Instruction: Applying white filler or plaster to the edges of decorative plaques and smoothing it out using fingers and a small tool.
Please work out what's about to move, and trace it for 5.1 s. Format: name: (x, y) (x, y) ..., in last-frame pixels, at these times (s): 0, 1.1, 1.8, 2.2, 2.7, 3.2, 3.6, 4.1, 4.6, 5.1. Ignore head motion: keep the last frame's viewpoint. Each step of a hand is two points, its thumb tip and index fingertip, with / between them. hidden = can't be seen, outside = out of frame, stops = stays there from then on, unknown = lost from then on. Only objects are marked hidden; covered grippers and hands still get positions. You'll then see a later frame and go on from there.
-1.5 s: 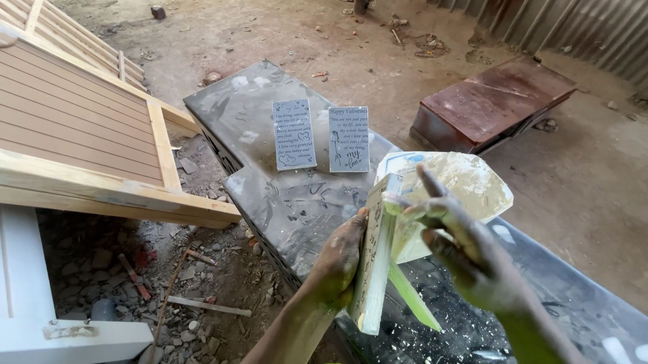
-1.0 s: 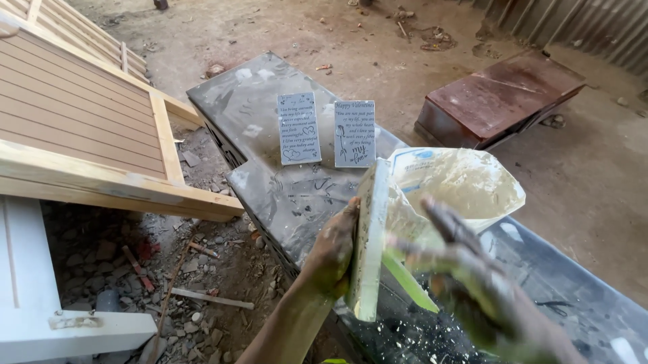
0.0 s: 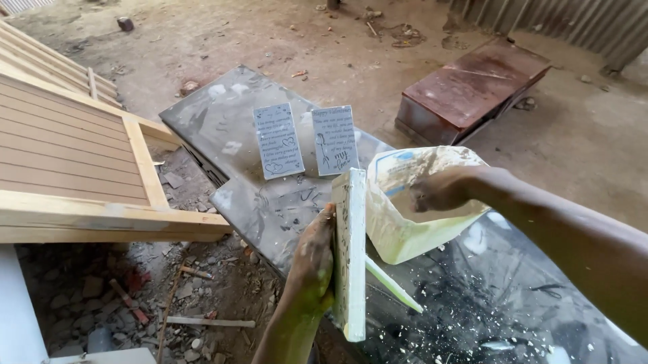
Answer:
engraved floral plaque with prop stand: (350, 253) (364, 259) (379, 255) (383, 262) (382, 260) (369, 257) (388, 268) (391, 267) (389, 269) (385, 269)
left hand: (334, 248)/(326, 212) (342, 219)/(376, 221) (354, 232)/(371, 211) (358, 228)/(387, 225) (354, 227)/(381, 216) (354, 244)/(355, 212) (358, 224)/(387, 228) (357, 221)/(377, 223) (369, 266)/(362, 222) (360, 225)/(394, 235)
right hand: (411, 208)/(423, 209) (418, 201)/(419, 218) (465, 200)/(435, 182) (424, 231)/(409, 209) (418, 269)/(401, 232) (432, 253)/(406, 235) (459, 206)/(433, 188) (433, 219)/(408, 205) (461, 207)/(436, 183) (442, 248)/(409, 246)

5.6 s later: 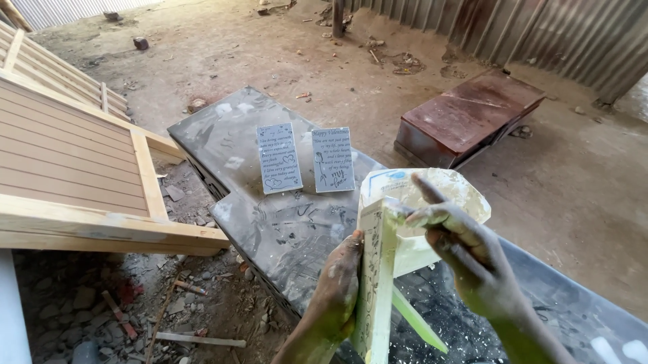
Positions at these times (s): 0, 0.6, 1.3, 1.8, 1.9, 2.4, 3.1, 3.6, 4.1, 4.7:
engraved floral plaque with prop stand: (377, 281) (377, 282) (376, 280) (373, 279) (377, 281) (371, 277) (382, 281) (357, 254) (377, 272) (359, 239)
left hand: (354, 241)/(381, 260) (355, 244)/(382, 252) (355, 250)/(372, 234) (352, 250)/(367, 236) (352, 257)/(362, 234) (344, 249)/(353, 233) (358, 238)/(388, 238) (337, 215)/(365, 224) (357, 229)/(386, 233) (348, 203)/(362, 219)
right hand: (434, 233)/(411, 221) (434, 228)/(416, 213) (433, 231)/(419, 210) (442, 240)/(423, 225) (437, 235)/(418, 220) (424, 281)/(392, 279) (426, 230)/(409, 213) outside/(379, 355) (435, 227)/(416, 204) (442, 331)/(407, 313)

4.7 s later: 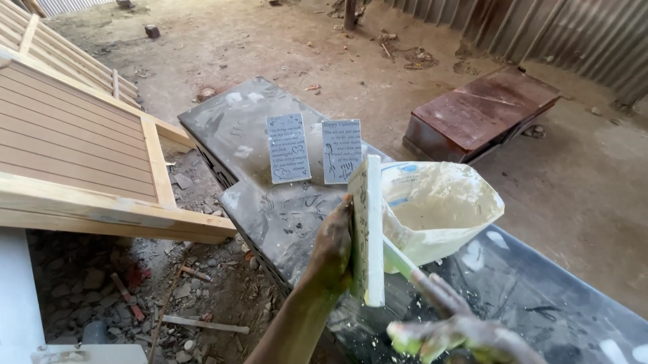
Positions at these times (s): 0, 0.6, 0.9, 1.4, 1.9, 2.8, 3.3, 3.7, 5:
engraved floral plaque with prop stand: (368, 231) (364, 222) (366, 220) (366, 214) (369, 212) (391, 287) (370, 264) (379, 279) (374, 264)
left hand: (358, 194)/(371, 211) (353, 206)/(366, 221) (330, 204)/(347, 208) (338, 186)/(345, 190) (339, 185)/(350, 189) (370, 227)/(376, 263) (348, 208)/(352, 249) (362, 220)/(365, 256) (358, 209)/(372, 245)
right hand: (452, 324)/(417, 304) (426, 300)/(402, 289) (447, 311)/(426, 314) (444, 274)/(423, 265) (481, 325)/(467, 289) (454, 259)/(424, 229) (443, 320)/(413, 314) (437, 261)/(411, 238) (468, 287)/(445, 277)

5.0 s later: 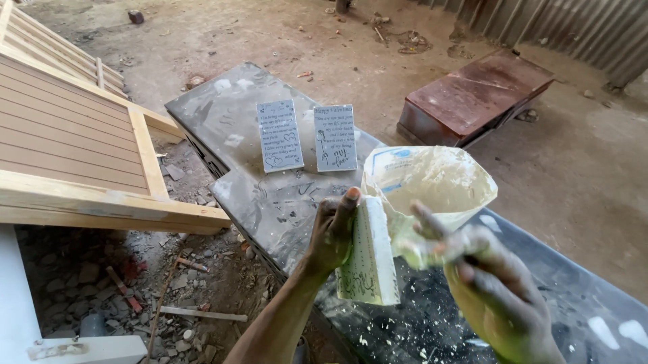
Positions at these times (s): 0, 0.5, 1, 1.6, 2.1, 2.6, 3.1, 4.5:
engraved floral plaque with prop stand: (369, 251) (367, 252) (381, 267) (376, 260) (383, 262) (374, 253) (376, 262) (354, 246)
left hand: (351, 196)/(366, 232) (351, 198)/(362, 234) (368, 209)/(378, 241) (360, 205)/(366, 241) (369, 208)/(374, 240) (360, 201)/(367, 235) (365, 206)/(366, 242) (327, 196)/(335, 231)
right hand: (464, 271)/(440, 262) (432, 285)/(401, 277) (435, 240)/(414, 220) (462, 264)/(441, 239) (444, 277)/(420, 258) (463, 293)/(444, 272) (448, 283)/(431, 251) (464, 303)/(437, 287)

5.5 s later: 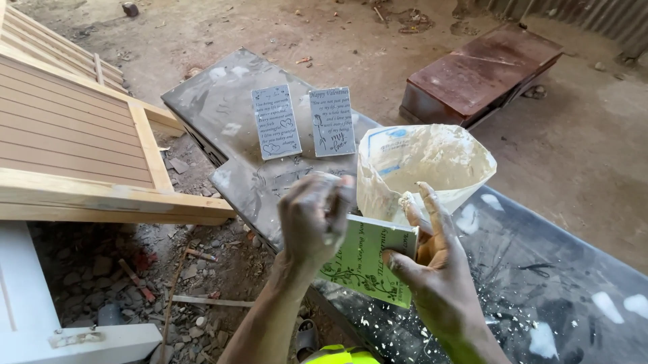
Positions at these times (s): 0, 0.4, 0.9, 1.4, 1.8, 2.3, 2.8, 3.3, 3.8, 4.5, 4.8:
engraved floral plaque with prop stand: (370, 259) (351, 240) (344, 251) (354, 278) (355, 268) (355, 281) (354, 271) (343, 241) (335, 236) (332, 228) (337, 229)
left hand: (350, 188)/(346, 193) (290, 203)/(304, 232) (304, 170)/(322, 205) (352, 171)/(365, 206) (352, 168)/(349, 208) (370, 177)/(356, 209) (363, 168)/(373, 199) (345, 154)/(344, 179) (327, 153)/(329, 179) (341, 162)/(341, 165) (331, 152)/(333, 178)
right hand: (389, 262)/(433, 190) (385, 262)/(442, 195) (382, 273)/(436, 223) (392, 254)/(377, 175) (393, 253)/(386, 197) (409, 224)/(383, 186) (403, 249)/(375, 212) outside/(344, 307) (374, 298)/(365, 255) (376, 302)/(342, 264) (389, 284)/(356, 241)

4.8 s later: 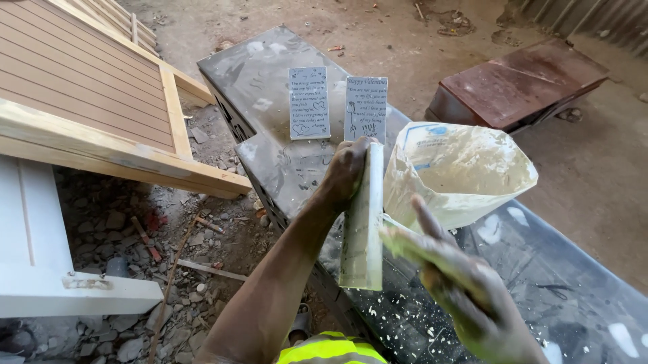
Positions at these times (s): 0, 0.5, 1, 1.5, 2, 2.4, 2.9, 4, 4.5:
engraved floral plaque with prop stand: (363, 216) (355, 214) (359, 217) (373, 247) (358, 228) (369, 249) (360, 234) (401, 172) (344, 213)
left hand: (369, 138)/(368, 164) (350, 141)/(363, 159) (364, 134)/(356, 160) (391, 155)/(391, 187) (375, 146)/(370, 165) (381, 173)/(409, 175) (374, 166)/(385, 157) (350, 132)/(371, 162) (324, 175)/(311, 154)
right hand: (427, 274)/(398, 226) (401, 312)/(362, 286) (406, 292)/(362, 257) (430, 205)/(417, 161) outside/(362, 284) (423, 222)/(398, 194) (401, 257)/(375, 226) (400, 242)/(409, 225) (456, 164)/(452, 174)

